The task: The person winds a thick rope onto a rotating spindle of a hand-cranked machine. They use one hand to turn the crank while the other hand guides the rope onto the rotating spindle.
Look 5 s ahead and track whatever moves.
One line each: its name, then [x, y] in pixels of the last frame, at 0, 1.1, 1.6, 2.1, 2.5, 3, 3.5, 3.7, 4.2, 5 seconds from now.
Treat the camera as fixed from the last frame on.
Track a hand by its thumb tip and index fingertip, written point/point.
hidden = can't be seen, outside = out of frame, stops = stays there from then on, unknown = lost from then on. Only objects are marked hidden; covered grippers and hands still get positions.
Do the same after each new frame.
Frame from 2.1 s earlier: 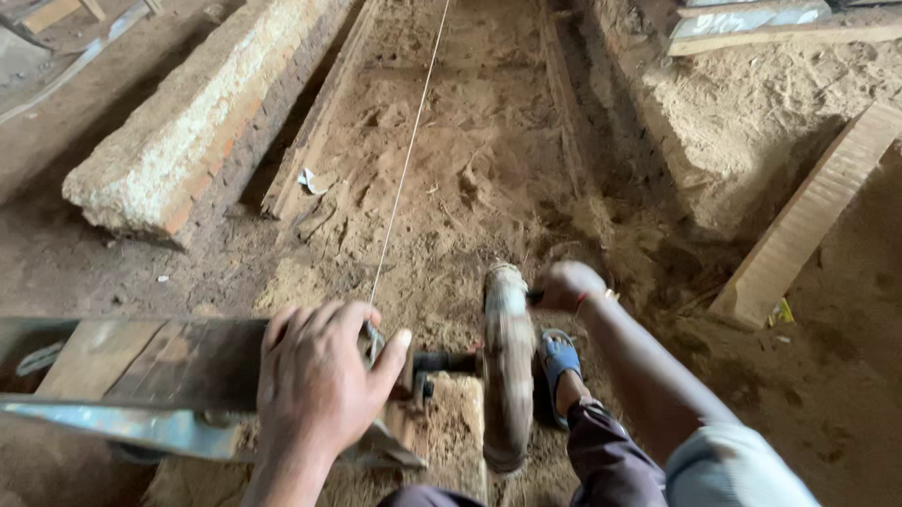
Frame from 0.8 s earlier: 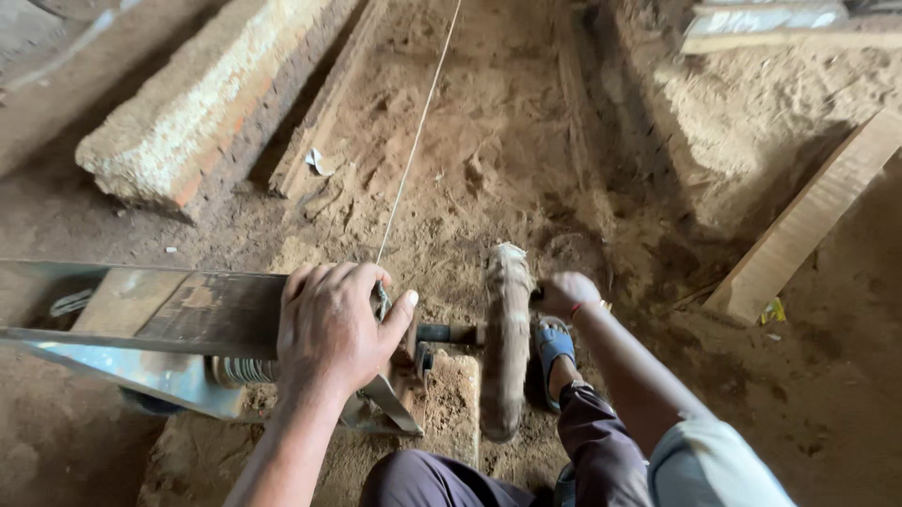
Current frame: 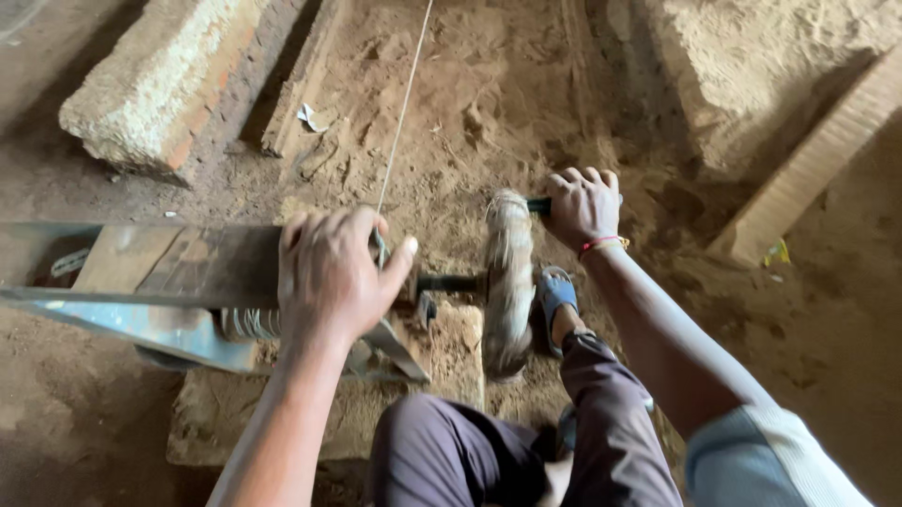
right hand: [547, 209]/[549, 204] [546, 272]/[566, 258] [521, 293]/[529, 279] [566, 340]/[576, 325] [538, 211]/[554, 204] [535, 375]/[547, 366] [547, 214]/[559, 206] [531, 224]/[543, 215] [547, 382]/[556, 373] [528, 256]/[535, 243]

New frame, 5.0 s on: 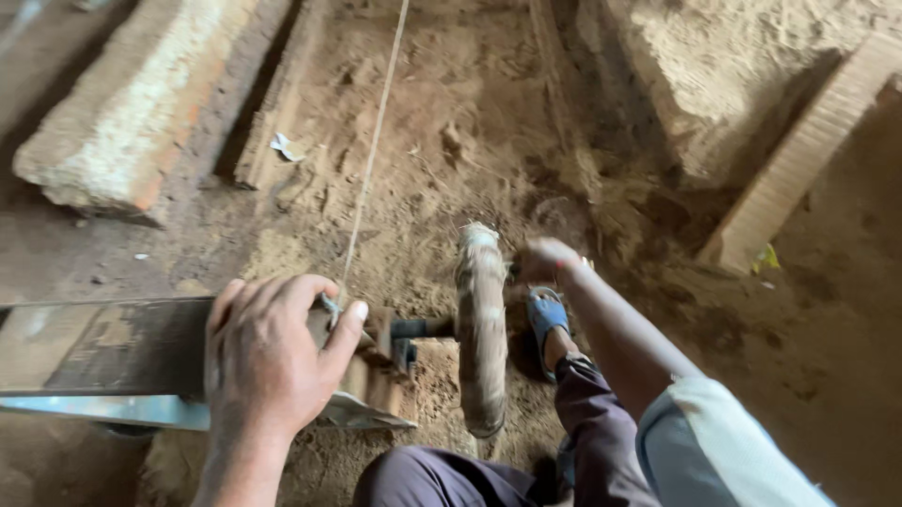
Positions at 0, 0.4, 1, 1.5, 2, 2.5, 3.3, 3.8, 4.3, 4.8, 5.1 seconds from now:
rope-wrapped crank wheel with handle: [482, 330] [483, 320] [492, 322] [488, 323] [485, 329] [491, 318] [492, 316] [488, 311] [485, 321] [487, 316] [487, 306]
left hand: [358, 304]/[328, 294] [358, 296]/[331, 298] [367, 302]/[331, 296] [359, 299]/[331, 300] [370, 292]/[335, 290] [364, 300]/[331, 295] [364, 297]/[328, 288] [363, 285]/[334, 282] [370, 289]/[336, 284] [356, 291]/[328, 288] [360, 275]/[331, 276]
right hand: [511, 291]/[518, 276] [525, 413]/[536, 408] [523, 232]/[537, 224] [518, 392]/[531, 379] [541, 315]/[550, 298] [512, 322]/[513, 312] [519, 243]/[532, 233] [523, 384]/[529, 369] [536, 262]/[544, 250] [513, 325]/[526, 323] [537, 417]/[542, 401]

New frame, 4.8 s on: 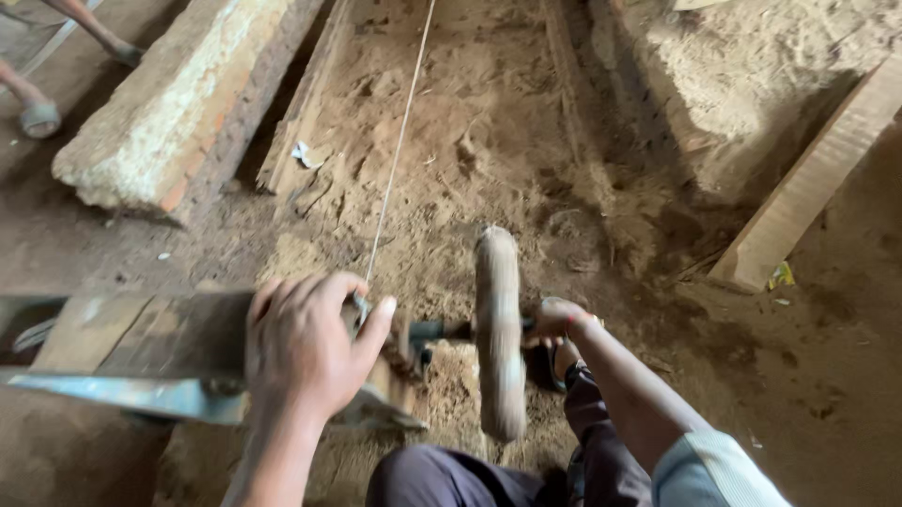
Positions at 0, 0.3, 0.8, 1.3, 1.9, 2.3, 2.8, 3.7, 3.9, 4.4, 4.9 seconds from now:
left hand: [383, 306]/[355, 302] [387, 291]/[358, 291] [391, 302]/[357, 294] [387, 306]/[354, 295] [387, 289]/[359, 291] [393, 295]/[360, 294] [383, 292]/[358, 295] [386, 293]/[356, 288] [389, 288]/[362, 285] [396, 285]/[367, 281] [382, 293]/[351, 285]
right hand: [525, 342]/[538, 340] [551, 434]/[555, 419] [544, 274]/[563, 257] [518, 295]/[532, 281] [555, 420]/[565, 405] [539, 245]/[554, 241] [528, 393]/[534, 385] [520, 274]/[537, 268] [526, 347]/[540, 335] [560, 323]/[568, 317] [532, 307]/[529, 304]

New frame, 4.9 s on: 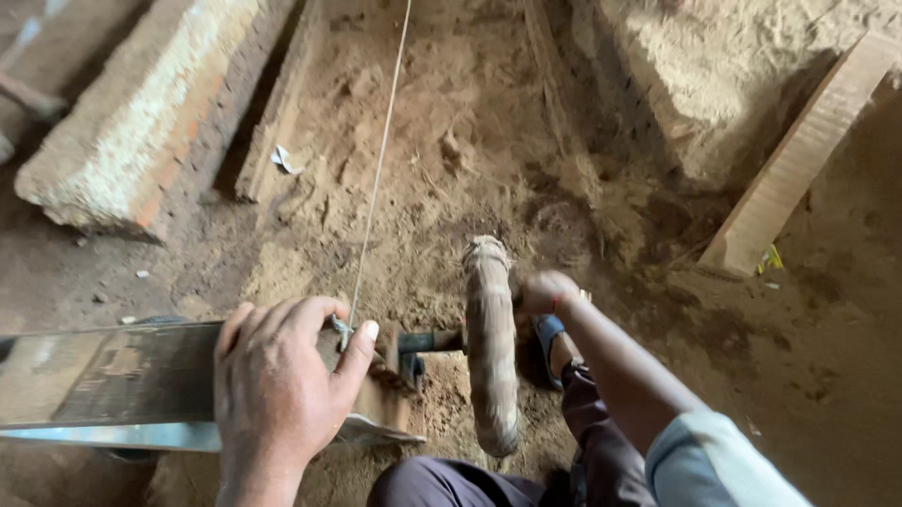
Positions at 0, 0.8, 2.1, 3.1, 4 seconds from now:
left hand: [368, 323]/[335, 314] [380, 318]/[345, 316] [375, 323]/[341, 312] [380, 305]/[346, 301] [378, 302]/[351, 305]
right hand: [529, 311]/[527, 307] [519, 264]/[534, 260] [544, 305]/[567, 286] [566, 360]/[574, 345] [556, 439]/[559, 420]

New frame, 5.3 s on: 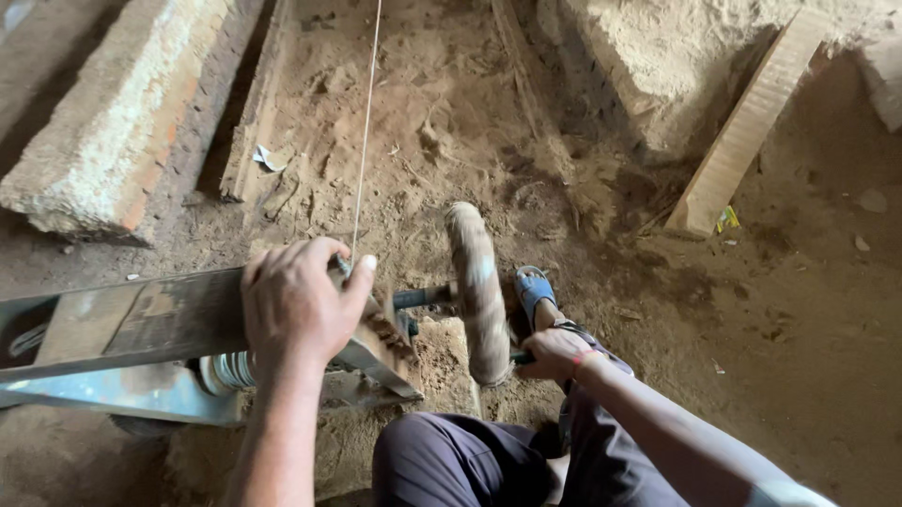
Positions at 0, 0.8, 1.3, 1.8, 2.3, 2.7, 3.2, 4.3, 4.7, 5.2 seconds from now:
rope-wrapped crank wheel with handle: [478, 293] [490, 299] [484, 284] [482, 287] [483, 301] [479, 285] [491, 289] [466, 297] [453, 294] [474, 282]
left hand: [367, 255]/[341, 258] [379, 263]/[343, 259] [375, 251]/[347, 255] [376, 262]/[342, 259] [372, 264]/[342, 264] [371, 250]/[345, 256] [377, 249]/[349, 252] [352, 271]/[326, 262] [344, 263]/[317, 264] [350, 254]/[323, 252]
right hand: [520, 375]/[535, 362] [505, 232]/[519, 214] [544, 379]/[552, 363] [522, 251]/[531, 237] [496, 254]/[503, 239] [542, 349]/[559, 335] [510, 229]/[522, 227] [497, 209]/[513, 202] [497, 287]/[507, 279] [522, 270]/[531, 256]

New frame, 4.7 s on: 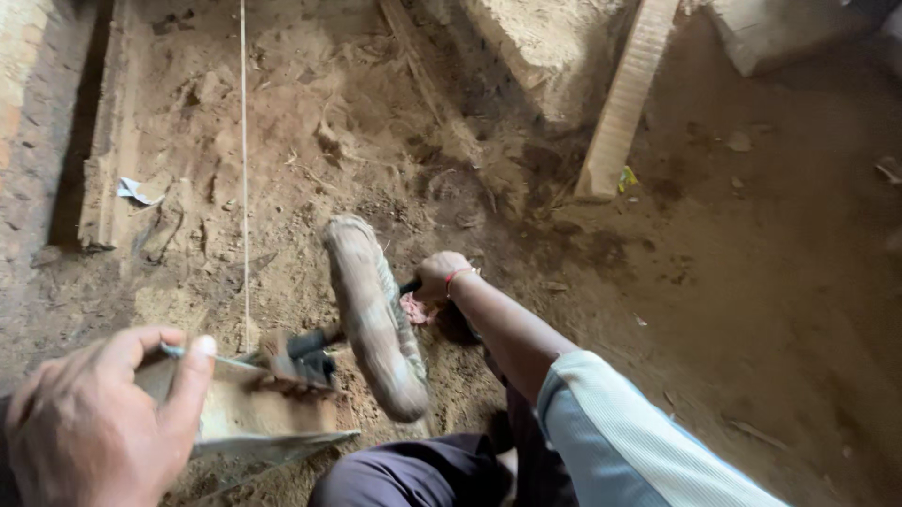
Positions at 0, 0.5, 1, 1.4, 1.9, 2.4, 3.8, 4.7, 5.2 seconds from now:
rope-wrapped crank wheel with handle: [375, 318] [380, 318] [387, 314] [387, 309] [400, 311] [381, 309] [375, 306] [402, 306] [378, 310]
left hand: [203, 347]/[170, 354] [208, 336]/[172, 340] [215, 342]/[178, 346] [222, 320]/[187, 333] [221, 333]/[178, 334] [212, 324]/[177, 331] [201, 320]/[168, 325] [209, 328]/[183, 337] [210, 316]/[177, 325]
right hand: [420, 300]/[429, 288] [431, 294]/[437, 276] [423, 299]/[433, 287] [460, 373]/[471, 352] [397, 229]/[414, 222] [450, 382]/[463, 368] [454, 392]/[469, 374] [422, 295]/[424, 281] [449, 320]/[455, 306]

